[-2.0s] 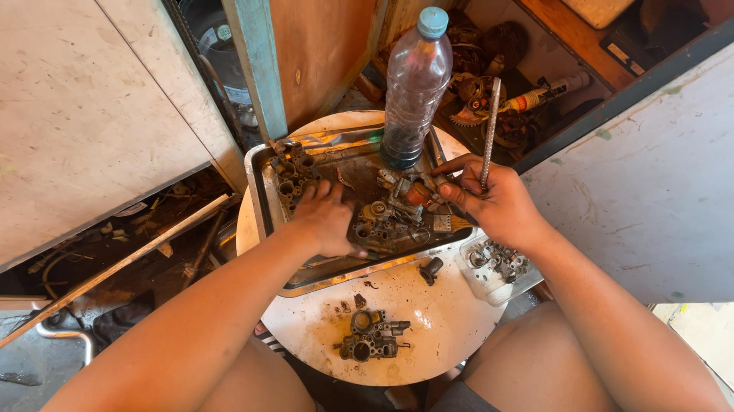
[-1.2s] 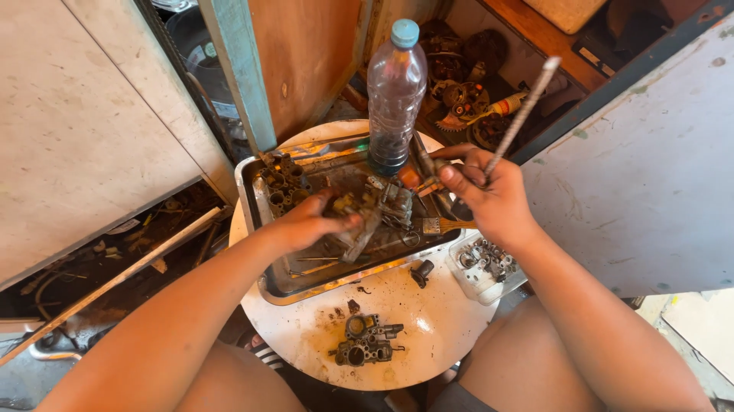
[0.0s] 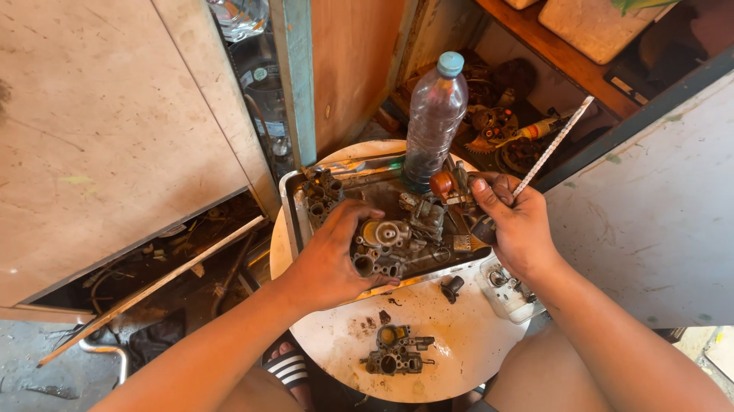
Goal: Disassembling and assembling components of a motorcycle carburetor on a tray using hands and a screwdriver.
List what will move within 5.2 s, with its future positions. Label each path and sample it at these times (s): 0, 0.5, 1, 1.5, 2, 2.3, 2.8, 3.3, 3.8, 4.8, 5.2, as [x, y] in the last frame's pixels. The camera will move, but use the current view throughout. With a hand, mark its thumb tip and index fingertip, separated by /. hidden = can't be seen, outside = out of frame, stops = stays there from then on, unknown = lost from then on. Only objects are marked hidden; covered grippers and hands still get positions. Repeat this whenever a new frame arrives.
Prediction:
ribbed steel screwdriver: [539, 164] [539, 162] [530, 161] [532, 163] [528, 164] [522, 164] [520, 163] [517, 164] [521, 164] [512, 168] [514, 166]
carburetor cover with orange float: [458, 187] [457, 185] [451, 189] [453, 190] [450, 193] [446, 193] [445, 194] [444, 195] [445, 196] [442, 204] [441, 202]
silver assembled carburetor: [381, 247] [388, 249] [386, 241] [385, 241] [385, 238] [373, 223] [348, 212] [353, 216] [372, 235] [375, 226] [379, 244]
left hand: [398, 282]/[376, 217] [404, 279]/[391, 217] [398, 267]/[390, 210] [396, 258]/[390, 212] [405, 277]/[381, 209] [394, 257]/[373, 199] [312, 177]/[368, 202] [326, 213]/[350, 183] [390, 277]/[373, 210] [392, 264]/[375, 191] [392, 274]/[388, 214]
right hand: [477, 171]/[510, 203] [478, 173]/[507, 204] [471, 176]/[502, 204] [473, 176]/[502, 205] [473, 180]/[504, 208] [468, 181]/[497, 207] [460, 177]/[494, 206] [464, 181]/[494, 208] [466, 184]/[497, 210] [460, 182]/[490, 206] [459, 184]/[490, 211]

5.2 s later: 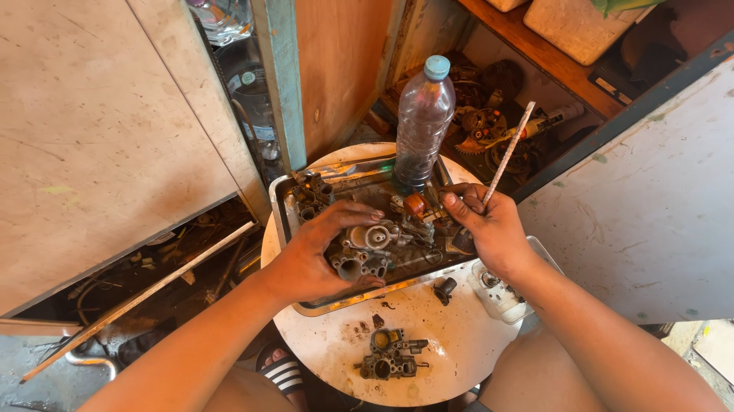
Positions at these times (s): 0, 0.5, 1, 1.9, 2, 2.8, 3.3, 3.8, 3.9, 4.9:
ribbed steel screwdriver: [501, 168] [524, 163] [514, 169] [517, 164] [519, 164] [534, 171] [535, 174] [533, 173] [530, 176] [456, 228]
carburetor cover with orange float: [430, 205] [449, 187] [442, 197] [444, 196] [445, 197] [454, 206] [454, 210] [453, 211] [451, 214] [413, 244]
silver assembled carburetor: [367, 250] [365, 210] [377, 198] [379, 202] [370, 203] stops
dark carburetor body with open float bowl: [309, 209] [309, 209] [309, 209] [309, 209] [311, 212] [331, 226] [332, 226] [345, 230] [357, 233] [393, 261]
left hand: [381, 279]/[376, 219] [386, 232]/[360, 194] [390, 218]/[367, 183] [390, 199]/[361, 173] [377, 192]/[356, 171] [327, 254]/[308, 199] [327, 251]/[310, 208] [331, 253]/[333, 208] [346, 254]/[343, 208] [401, 297]/[384, 233]
right hand: [447, 187]/[479, 213] [472, 172]/[499, 200] [461, 183]/[491, 209] [463, 181]/[493, 207] [462, 185]/[494, 208] [469, 185]/[506, 216] [472, 192]/[508, 221] [476, 200]/[508, 225] [471, 202]/[502, 228] [411, 251]/[457, 263]

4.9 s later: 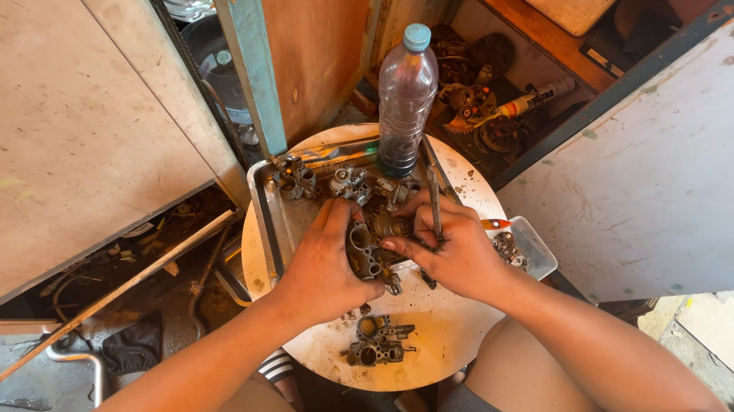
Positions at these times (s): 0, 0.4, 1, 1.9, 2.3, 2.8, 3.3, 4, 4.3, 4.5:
ribbed steel screwdriver: [436, 212] [443, 193] [473, 243] [535, 228] [533, 196] [567, 145] [565, 146] [533, 216] [508, 239] [493, 233]
carburetor cover with orange float: [391, 230] [389, 231] [400, 244] [405, 244] [407, 240] [446, 224] [446, 226] [404, 246] [398, 250] [393, 246]
left hand: [380, 286]/[361, 219] [381, 282]/[356, 220] [373, 279]/[362, 222] [368, 280]/[358, 223] [370, 285]/[359, 227] [373, 285]/[364, 233] [373, 283]/[362, 235] [370, 286]/[359, 229] stops
right hand: [390, 238]/[437, 249] [399, 233]/[444, 249] [403, 255]/[457, 269] [415, 245]/[480, 267] [424, 232]/[478, 258] [474, 191]/[513, 218] [473, 190]/[513, 218] [420, 248]/[475, 267] [407, 254]/[463, 274] [401, 248]/[458, 271]

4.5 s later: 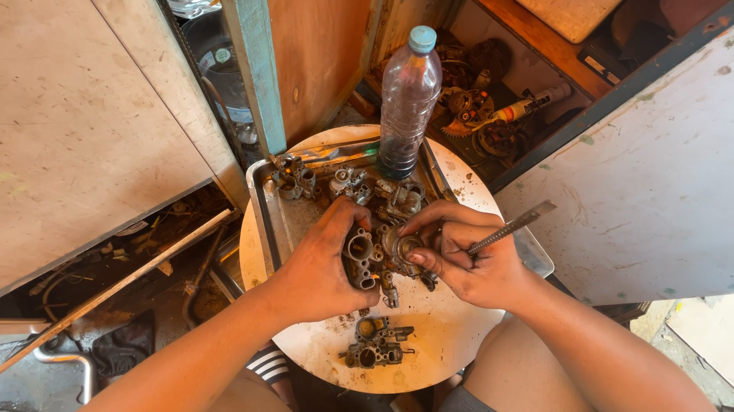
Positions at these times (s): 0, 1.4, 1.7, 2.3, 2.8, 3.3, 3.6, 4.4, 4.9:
ribbed steel screwdriver: [500, 235] [474, 177] [460, 182] [467, 202] [500, 224] [512, 282] [514, 294] [489, 278] [509, 267]
carburetor cover with orange float: [400, 246] [396, 235] [394, 232] [396, 248] [402, 257] [408, 281] [407, 289] [399, 282] [403, 266]
dark carburetor body with open float bowl: [366, 257] [364, 253] [363, 248] [362, 258] [363, 266] [366, 287] [365, 291] [359, 285] [366, 281]
left hand: [375, 289]/[366, 228] [373, 296]/[382, 222] [374, 293]/[370, 222] [379, 307]/[369, 230] [373, 298]/[363, 226] [393, 308]/[380, 247] [388, 304]/[383, 255] [382, 299]/[366, 242] [380, 284]/[365, 239]
right hand: [408, 249]/[464, 272] [418, 248]/[466, 253] [414, 253]/[465, 253] [413, 279]/[462, 266] [423, 290]/[476, 284] [430, 293]/[492, 285] [430, 298]/[491, 291] [420, 297]/[482, 296] [421, 318]/[484, 296]

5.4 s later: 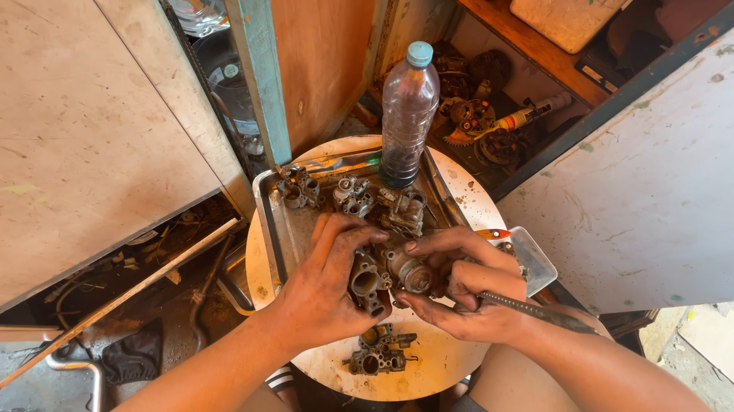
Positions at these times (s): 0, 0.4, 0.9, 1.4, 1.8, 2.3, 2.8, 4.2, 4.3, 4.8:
ribbed steel screwdriver: [528, 309] [500, 278] [506, 286] [519, 319] [518, 302] [530, 326] [532, 323] [482, 260] [485, 273] [505, 290]
carburetor cover with orange float: [409, 270] [403, 266] [402, 266] [406, 268] [404, 267] [408, 270] [409, 266] [405, 255] [406, 258] [401, 261]
right hand: [409, 298]/[472, 308] [404, 301]/[468, 292] [405, 292]/[464, 302] [406, 292]/[465, 308] [403, 290]/[462, 300] [408, 294]/[469, 309] [410, 291]/[468, 308] [404, 275]/[457, 286] [403, 279]/[458, 290] [402, 290]/[461, 300]

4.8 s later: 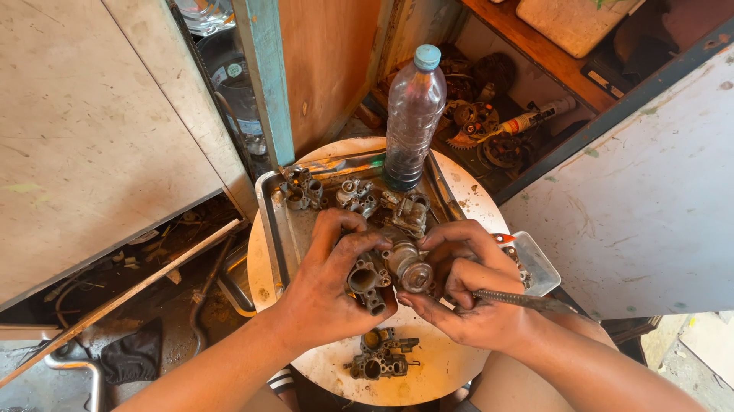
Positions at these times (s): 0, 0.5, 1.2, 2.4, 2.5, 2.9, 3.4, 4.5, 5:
ribbed steel screwdriver: [516, 299] [535, 274] [525, 254] [374, 228] [356, 235] [343, 247] hidden hidden hidden
carburetor cover with orange float: [409, 267] [409, 276] [408, 266] [285, 177] [285, 183] [289, 209] [317, 249] [323, 247] [370, 265]
dark carburetor body with open float bowl: [368, 282] [366, 288] [368, 283] [264, 194] [258, 198] [266, 226] [281, 261] [292, 264] [334, 277]
left hand: [393, 287]/[384, 242] [393, 288]/[385, 250] [393, 281]/[385, 242] [297, 206]/[258, 179] [290, 207]/[250, 182] [292, 250]/[259, 196] [316, 274]/[291, 227] [325, 309]/[313, 237] [360, 318]/[346, 242]
right hand: [411, 297]/[471, 308] [411, 304]/[481, 302] [412, 289]/[481, 295] [401, 251]/[392, 237] [385, 250]/[376, 242] [363, 252]/[361, 246] [327, 287]/[331, 283] [359, 245]/[347, 233] [412, 285]/[409, 274]

